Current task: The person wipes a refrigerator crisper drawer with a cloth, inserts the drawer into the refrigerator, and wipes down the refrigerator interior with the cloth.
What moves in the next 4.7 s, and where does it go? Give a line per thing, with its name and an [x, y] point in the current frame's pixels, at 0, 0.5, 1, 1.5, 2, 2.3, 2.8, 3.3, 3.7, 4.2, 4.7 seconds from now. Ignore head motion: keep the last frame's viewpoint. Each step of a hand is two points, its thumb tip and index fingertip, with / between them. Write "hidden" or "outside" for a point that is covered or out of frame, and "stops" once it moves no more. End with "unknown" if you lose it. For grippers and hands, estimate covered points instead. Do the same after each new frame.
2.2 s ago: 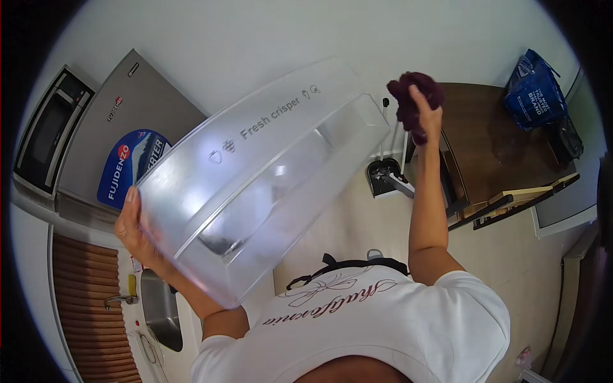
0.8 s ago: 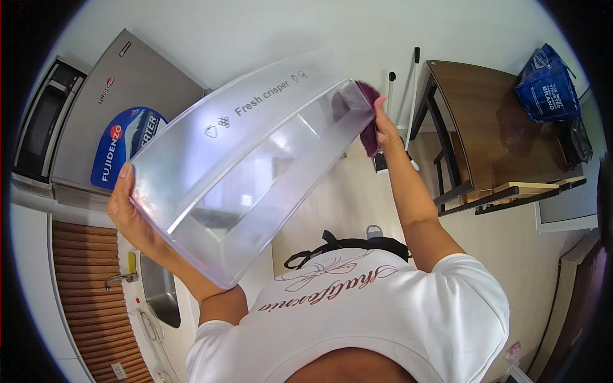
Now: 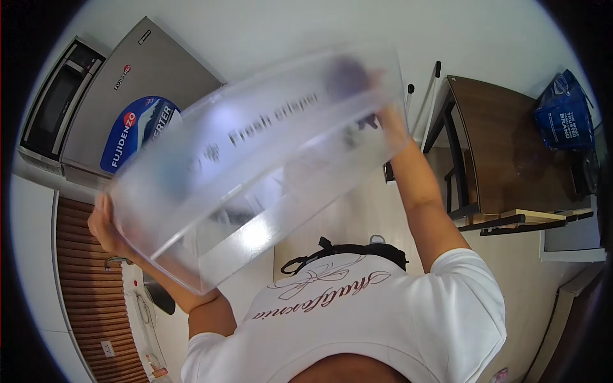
clear plastic crisper drawer: [254, 165] [240, 190] [246, 203] [220, 201] [203, 207] [203, 207] [261, 181] [260, 181] [266, 166] [293, 168] [291, 171]
maroon cloth: [351, 88] [364, 124] [366, 169] [359, 80] [241, 128] [201, 139] [231, 119] [352, 151] [319, 196] [335, 171] [361, 161]
left hand: [107, 208]/[100, 188] [203, 304]/[177, 292] [184, 291]/[175, 278] [170, 308]/[157, 294] [179, 297]/[157, 281] [199, 264]/[173, 257] [227, 132]/[219, 160] [235, 124]/[239, 160] [249, 105]/[250, 136] [226, 115]/[230, 146] [205, 127]/[214, 140]
right hand: [377, 69]/[348, 69] [374, 134]/[358, 122] [382, 216]/[379, 204] [360, 70]/[347, 60] [213, 126]/[194, 111] [173, 142]/[154, 131] [216, 83]/[215, 62] [336, 130]/[348, 119] [287, 175]/[286, 161] [331, 197]/[321, 181] [369, 143]/[357, 139]

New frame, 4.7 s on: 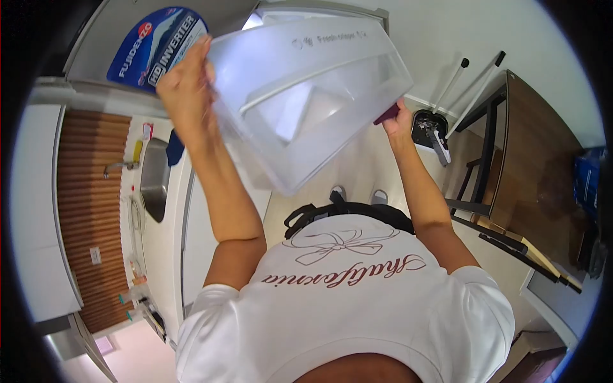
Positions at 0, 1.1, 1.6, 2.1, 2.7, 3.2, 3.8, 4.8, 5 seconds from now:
clear plastic crisper drawer: [305, 101] [276, 146] [275, 142] [268, 125] [272, 122] [273, 137] [267, 122] [307, 131] [314, 138]
maroon cloth: [388, 113] [326, 96] [278, 127] [292, 121] [277, 102] [337, 126] [338, 116] [339, 143] [343, 150]
left hand: [203, 39]/[212, 53] [300, 133]/[282, 150] [323, 157]/[305, 160] [304, 147]/[288, 151] [280, 148]/[258, 147] [230, 127]/[211, 131] [259, 133]/[244, 143] [319, 140]/[324, 141] [319, 155]/[324, 157]
right hand: [402, 97]/[392, 89] [330, 69]/[315, 79] [291, 80]/[267, 113] [283, 109]/[282, 115] [260, 89]/[265, 107] [318, 117]/[329, 130] [333, 92]/[332, 116] [332, 134]/[332, 134] [336, 140]/[337, 139]

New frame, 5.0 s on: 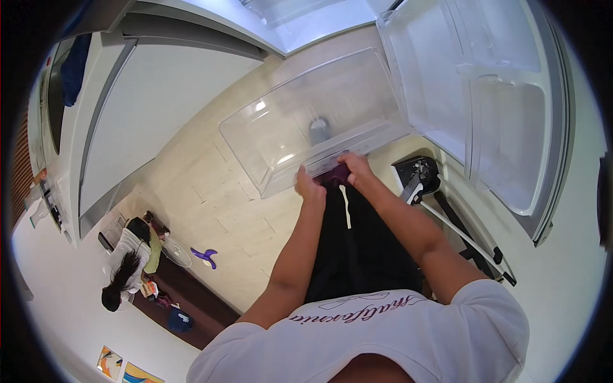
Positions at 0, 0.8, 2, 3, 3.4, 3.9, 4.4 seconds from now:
clear plastic crisper drawer: [314, 123] [312, 133] [306, 146] [316, 144] [295, 114] [324, 80] [325, 61]
maroon cloth: [332, 176] [381, 138] [386, 138] [430, 184] [432, 183] [458, 182] [469, 180]
left hand: [301, 162]/[304, 162] [277, 189]/[273, 183] [286, 199]/[272, 187] [287, 191]/[269, 184] [273, 163]/[271, 163] [303, 131]/[302, 129] [313, 110]/[315, 105]
right hand: [336, 157]/[337, 150] [382, 138]/[375, 135] [380, 159]/[379, 155] [419, 210]/[417, 207] [455, 172]/[452, 168] [480, 169]/[484, 167] [485, 170]/[493, 166]

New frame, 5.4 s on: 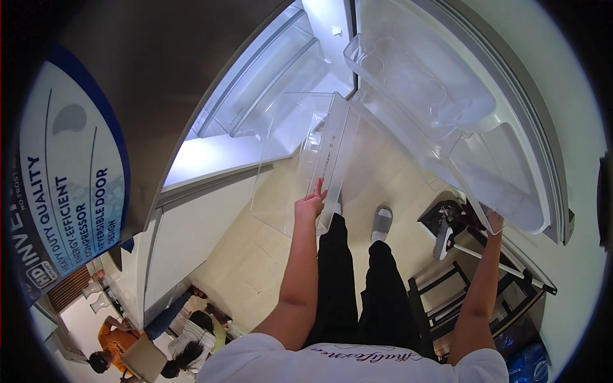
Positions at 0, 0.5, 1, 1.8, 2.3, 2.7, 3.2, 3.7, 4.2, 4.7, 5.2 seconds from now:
clear plastic crisper drawer: [306, 161] [306, 154] [304, 137] [309, 118] [309, 132] [304, 127] [298, 122] [303, 127] [310, 130] stops
maroon cloth: [476, 215] [371, 243] [338, 218] [338, 195] [334, 209] [329, 209] [320, 199] [326, 201] [339, 182] [324, 116] [352, 150]
left hand: [312, 196]/[323, 195] [312, 196]/[329, 191] [303, 173]/[321, 168] [311, 136]/[329, 135] [311, 140]/[330, 143] [314, 137]/[329, 141] [320, 131]/[331, 133] [328, 136]/[337, 134] [333, 141]/[338, 135] [333, 143]/[336, 137] [334, 144]/[338, 142]
right hand: [490, 203]/[497, 193] [366, 219]/[364, 213] [325, 198]/[331, 189] [331, 175]/[335, 167] [327, 190]/[332, 183] [321, 188]/[323, 181] [311, 178]/[314, 173] [318, 177]/[323, 175] [335, 163]/[338, 164] [318, 107]/[321, 104] [344, 136]/[340, 119]

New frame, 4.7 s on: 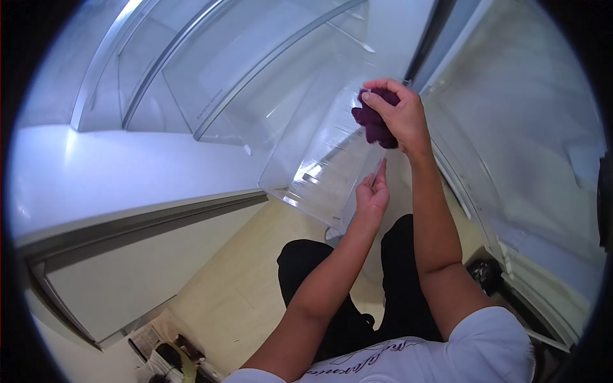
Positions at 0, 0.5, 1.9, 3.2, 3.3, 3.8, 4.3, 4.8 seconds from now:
clear plastic crisper drawer: [330, 158] [333, 154] [325, 153] [339, 164] [340, 161] [323, 170] [321, 186] [318, 173]
maroon cloth: [376, 117] [403, 190] [395, 170] [407, 166] [408, 165] [411, 169] [427, 173] [414, 169]
left hand: [370, 173]/[374, 163] [370, 174]/[373, 172] [305, 213]/[259, 199] [302, 231]/[265, 201] [300, 231]/[269, 201] [297, 236]/[263, 207] [288, 250]/[233, 225] [269, 221]/[233, 194]
right hand: [368, 95]/[372, 93] [393, 163]/[391, 133] [384, 161]/[388, 152] [389, 167]/[398, 147] [391, 168]/[399, 147] [397, 164]/[403, 144] [409, 166]/[419, 138] [393, 162]/[406, 140]

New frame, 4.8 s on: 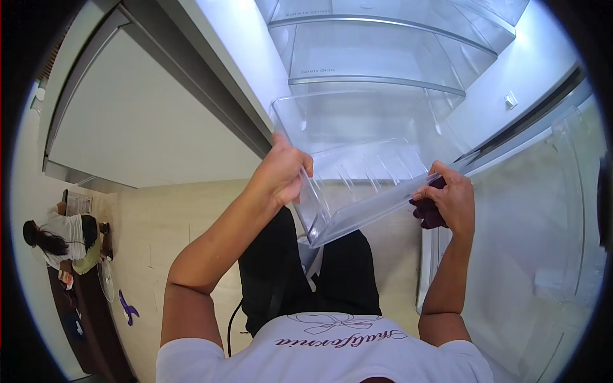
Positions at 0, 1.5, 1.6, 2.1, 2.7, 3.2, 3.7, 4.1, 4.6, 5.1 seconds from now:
maroon cloth: [429, 208] [408, 210] [408, 210] [410, 210] [458, 153] [483, 124] [481, 136] stops
left hand: [308, 167]/[292, 133] [312, 181]/[302, 142] [312, 182]/[301, 142] [310, 178]/[305, 142] [310, 177]/[307, 143] [306, 177]/[304, 153] [307, 178]/[304, 147] [313, 177]/[296, 146] [310, 175]/[308, 150] [310, 176]/[313, 152]
right hand: [419, 193]/[436, 185] [399, 197]/[412, 188] [398, 198]/[411, 189] [402, 198]/[413, 188] [488, 134]/[502, 116] [517, 109]/[541, 121] [513, 112]/[536, 124] [513, 113]/[535, 127] stops

